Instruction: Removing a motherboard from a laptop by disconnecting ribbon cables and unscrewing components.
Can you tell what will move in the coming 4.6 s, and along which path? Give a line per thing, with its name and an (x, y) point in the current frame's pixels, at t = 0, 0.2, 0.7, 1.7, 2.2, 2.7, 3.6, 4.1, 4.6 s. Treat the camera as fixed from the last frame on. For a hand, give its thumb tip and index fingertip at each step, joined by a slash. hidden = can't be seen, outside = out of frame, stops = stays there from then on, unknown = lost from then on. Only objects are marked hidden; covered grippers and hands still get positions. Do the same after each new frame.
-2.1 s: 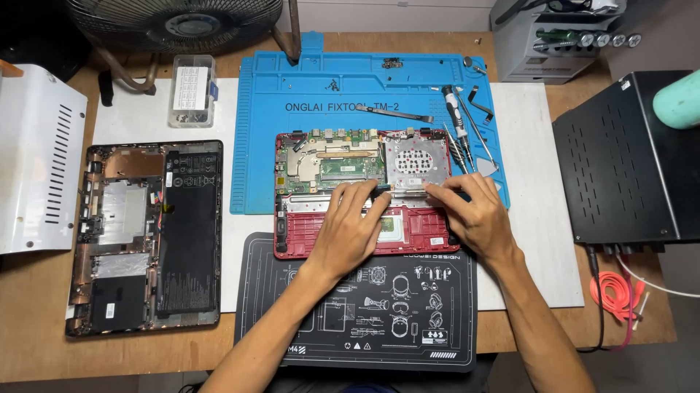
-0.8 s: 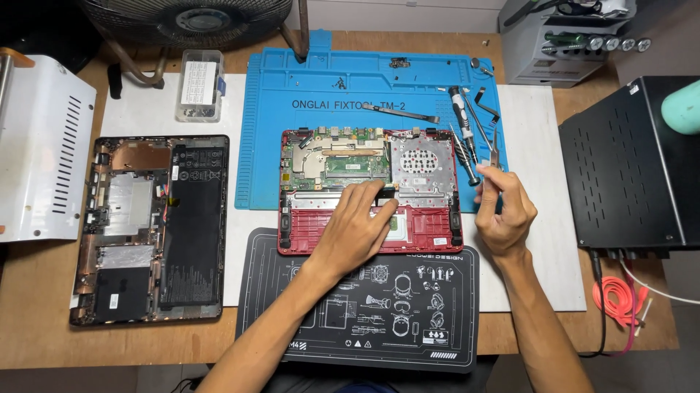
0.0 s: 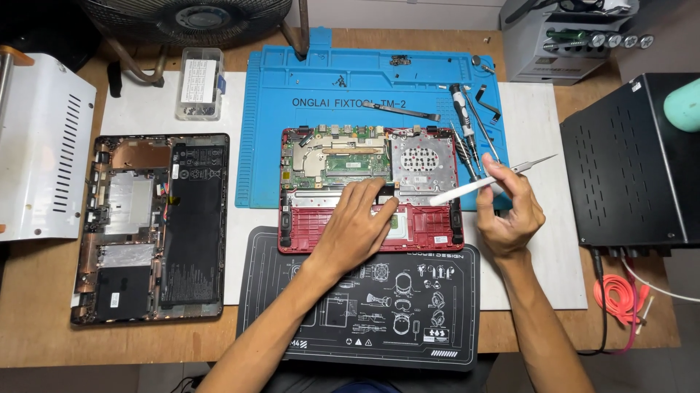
metal tweezers: (492, 180) (514, 195) (494, 201) (508, 183) (512, 183) (509, 188) (479, 182) stops
left hand: (384, 217)/(393, 205) (386, 219)/(394, 205) (446, 267)/(450, 237) (441, 270)/(457, 248) (441, 268)/(460, 244) (439, 266)/(458, 245) (436, 267)/(458, 245) stops
right hand: (484, 178)/(488, 168) (499, 176)/(493, 178) (473, 185)/(469, 184) (493, 170)/(478, 173) (496, 174)/(480, 175) (481, 174)/(472, 169) (457, 193)/(454, 187) (456, 194)/(453, 191) (457, 192)/(455, 195)

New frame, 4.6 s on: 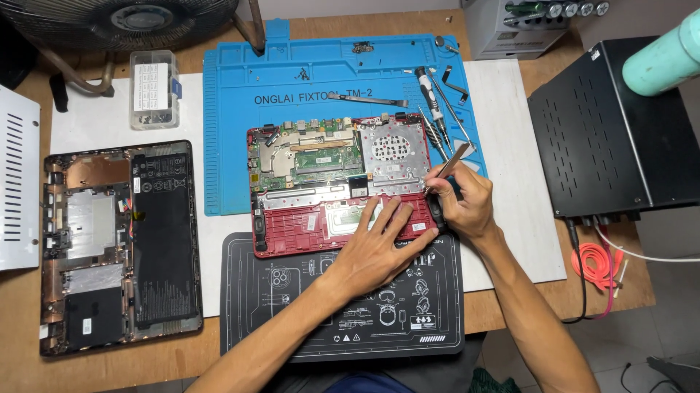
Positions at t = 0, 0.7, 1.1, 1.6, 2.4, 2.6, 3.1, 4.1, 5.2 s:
metal tweezers: (447, 168) (454, 176) (444, 185) (445, 188) (448, 185) (448, 185) (443, 189) (404, 165) (402, 193)
left hand: (413, 254)/(433, 232) (368, 206)/(372, 196) (354, 198)/(360, 190) (355, 198)/(359, 191) (355, 198)/(361, 192) (356, 198)/(361, 192) (354, 200)/(360, 192) (273, 114)/(276, 109) (282, 126)/(280, 123)
right hand: (429, 178)/(428, 181) (425, 182)/(435, 174) (418, 188)/(428, 182) (417, 190)/(428, 186) (422, 185)/(432, 185) (419, 186)/(430, 182) (419, 187)/(433, 183) (382, 174)/(382, 169) (382, 197)/(384, 192)

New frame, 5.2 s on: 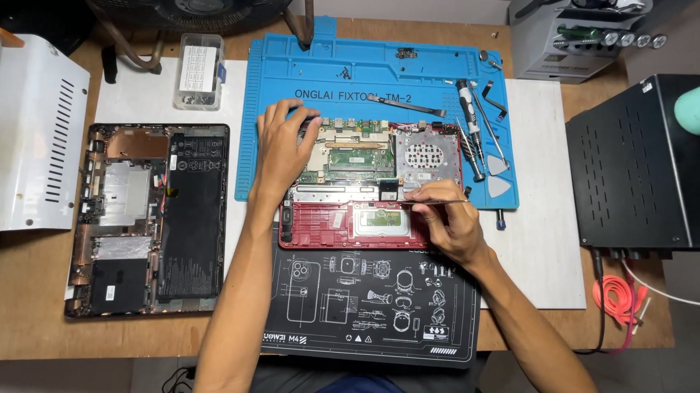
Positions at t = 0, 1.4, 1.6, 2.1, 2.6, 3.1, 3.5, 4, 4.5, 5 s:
metal tweezers: (434, 202) (436, 202) (437, 205) (440, 214) (409, 194) (396, 209) (388, 223) (392, 223) (395, 225) (381, 211)
right hand: (413, 203)/(416, 198) (416, 204)/(418, 202) (417, 202)/(419, 200) (410, 209)/(417, 206) (381, 197)/(384, 193) (375, 208)/(377, 206) (369, 212)/(366, 214) (372, 216)/(370, 217) (372, 217)/(372, 217) (358, 210)/(363, 207)

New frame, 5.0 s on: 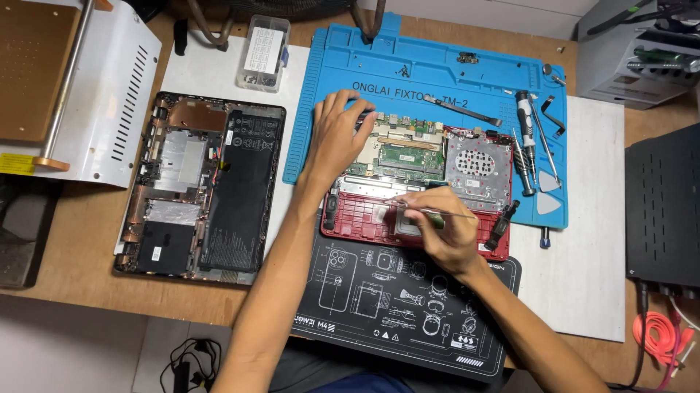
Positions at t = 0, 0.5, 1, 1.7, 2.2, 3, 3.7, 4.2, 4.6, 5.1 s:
metal tweezers: (431, 211) (391, 195) (388, 199) (392, 204) (397, 208) (437, 193) (367, 173) stops
black laptop speaker: (330, 207) (330, 207) (330, 207) (330, 207) (330, 207) (330, 207) hidden hidden hidden (328, 189)
left hand: (375, 116)/(371, 112) (375, 116)/(372, 112) (375, 116)/(372, 111) (375, 116)/(372, 112) (371, 112)/(372, 108) (360, 109)/(369, 108) (334, 180)/(340, 175) (335, 180)/(341, 175) (337, 181)/(340, 176) (344, 176)/(342, 176)
right hand: (407, 207)/(413, 205) (370, 199)/(371, 193) (372, 201)/(372, 199) (374, 202)/(372, 202) (375, 203)/(371, 204) (430, 197)/(413, 206) (356, 187)/(344, 177) stops

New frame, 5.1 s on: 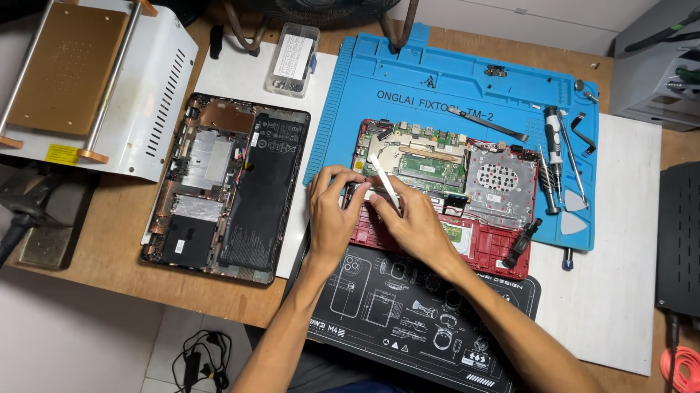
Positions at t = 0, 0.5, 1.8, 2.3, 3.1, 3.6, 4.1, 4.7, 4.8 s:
left hand: (365, 185)/(363, 183) (367, 181)/(362, 183) (369, 182)/(364, 183) (369, 179)/(362, 182) (345, 172)/(357, 174) (345, 174)/(358, 173) (348, 175)/(361, 175) (360, 189)/(367, 177) (361, 190)/(366, 178)
right hand: (374, 200)/(366, 184) (380, 194)/(369, 179) (380, 199)/(371, 186) (378, 199)/(368, 180) (381, 199)/(368, 187) (379, 200)/(369, 187) (378, 201)/(366, 194) (370, 205)/(363, 203) (370, 203)/(365, 201)

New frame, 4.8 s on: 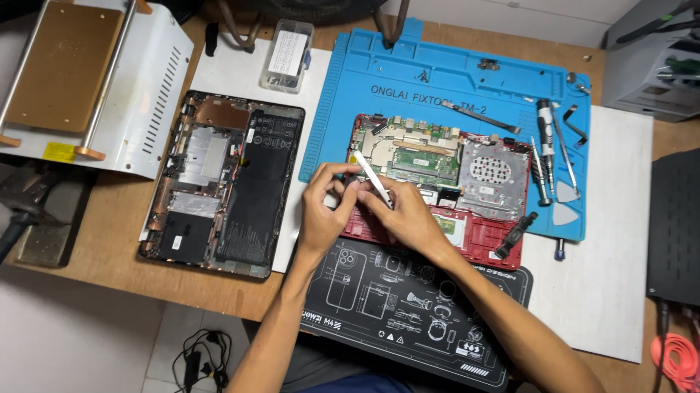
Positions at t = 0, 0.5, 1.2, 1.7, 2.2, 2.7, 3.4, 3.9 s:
metal tweezers: (373, 178) (374, 177) (374, 178) (375, 178) (376, 178) (377, 177) (487, 200) (521, 231)
right hand: (363, 196)/(358, 195) (367, 196)/(363, 197) (367, 191)/(364, 197) (367, 193)/(366, 201) (368, 193)/(366, 199) (367, 194)/(366, 199) (479, 221)/(473, 232) (499, 244)/(521, 231)

